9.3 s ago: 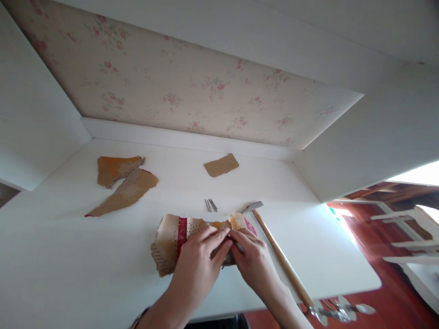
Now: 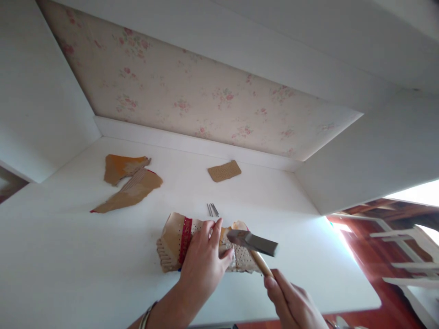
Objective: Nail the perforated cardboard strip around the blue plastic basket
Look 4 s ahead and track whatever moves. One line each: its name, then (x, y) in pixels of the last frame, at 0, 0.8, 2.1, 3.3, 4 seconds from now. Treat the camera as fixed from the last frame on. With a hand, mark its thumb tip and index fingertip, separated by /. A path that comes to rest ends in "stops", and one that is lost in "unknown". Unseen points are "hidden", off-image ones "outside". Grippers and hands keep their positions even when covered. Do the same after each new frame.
small metal nail: (216, 209) (216, 209) (216, 209) (231, 193) hidden
left hand: (226, 248)/(223, 220) (226, 248)/(223, 220) (229, 253)/(226, 262) (231, 279)/(234, 267) (232, 275)/(232, 268)

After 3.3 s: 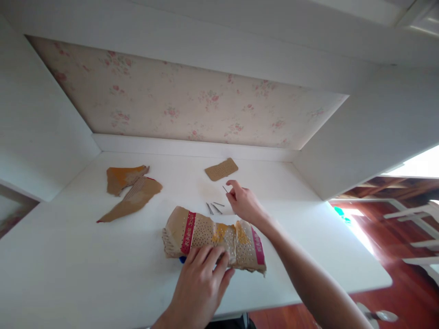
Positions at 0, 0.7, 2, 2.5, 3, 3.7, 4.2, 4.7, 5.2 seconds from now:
wooden-handled hammer: (267, 230) (267, 230) (267, 230) (267, 230) (265, 232) (259, 260) (257, 260) (257, 263) (260, 262)
left hand: (230, 268)/(232, 257) (231, 264)/(231, 258) (225, 229)/(232, 225) (223, 228)/(229, 231) (226, 229)/(228, 230) (224, 231)/(226, 238) (223, 231)/(226, 239) (222, 233)/(224, 241) (223, 233)/(227, 236)
right hand: (230, 194)/(226, 194) (230, 228)/(226, 232) (230, 230)/(228, 224) (250, 222)/(249, 214) (263, 233)/(263, 234) (267, 270)/(254, 285) (266, 273)/(250, 282) (265, 275)/(247, 281) (266, 273)/(250, 280)

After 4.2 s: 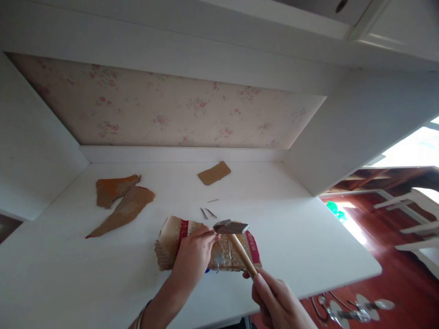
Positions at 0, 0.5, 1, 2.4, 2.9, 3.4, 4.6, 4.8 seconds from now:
wooden-handled hammer: (248, 261) (248, 264) (250, 263) hidden hidden (241, 255) (232, 250) (233, 252)
left hand: (217, 235)/(220, 243) (216, 237)/(218, 245) (217, 237)/(221, 240) (220, 243)/(218, 224) (220, 242)/(219, 223) (220, 241)/(215, 217) (219, 243)/(209, 210) (219, 243)/(209, 210)

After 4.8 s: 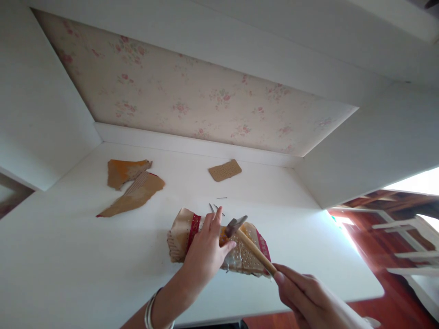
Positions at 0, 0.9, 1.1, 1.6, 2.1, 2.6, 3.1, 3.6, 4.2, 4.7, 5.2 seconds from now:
wooden-handled hammer: (263, 260) (275, 232) (275, 229) (272, 228) (281, 241) stops
small metal nail: (222, 198) (222, 198) (222, 198) (222, 198) (222, 198) (223, 198) (256, 217) hidden hidden hidden hidden
left hand: (229, 242)/(223, 207) (232, 245)/(226, 214) (232, 248)/(227, 216) (233, 246)/(228, 217) (233, 241)/(230, 220) (235, 241)/(228, 220) (238, 242)/(232, 218) (235, 243)/(235, 222) (233, 242)/(235, 224) (231, 241)/(235, 223) (231, 233)/(236, 216)
right hand: (273, 269)/(277, 297) (274, 238)/(271, 244) (273, 230)/(273, 240) (269, 229)/(268, 233) (252, 211)/(248, 211) (224, 200)/(223, 193) (258, 218)/(253, 213) (240, 228)/(234, 230) (238, 229)/(231, 231) (237, 228)/(229, 230) (236, 229)/(233, 215)

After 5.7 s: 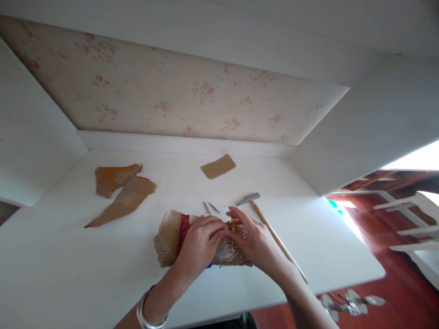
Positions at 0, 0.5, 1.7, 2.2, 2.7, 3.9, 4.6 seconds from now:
wooden-handled hammer: (271, 231) (267, 229) (267, 266) (267, 259) (270, 257) (276, 258) (273, 266)
right hand: (233, 233)/(228, 210) (261, 226)/(260, 221) (269, 269)/(267, 293) (265, 262)/(270, 289) (266, 261)/(270, 287) (270, 262)/(275, 290) (269, 265)/(274, 292)

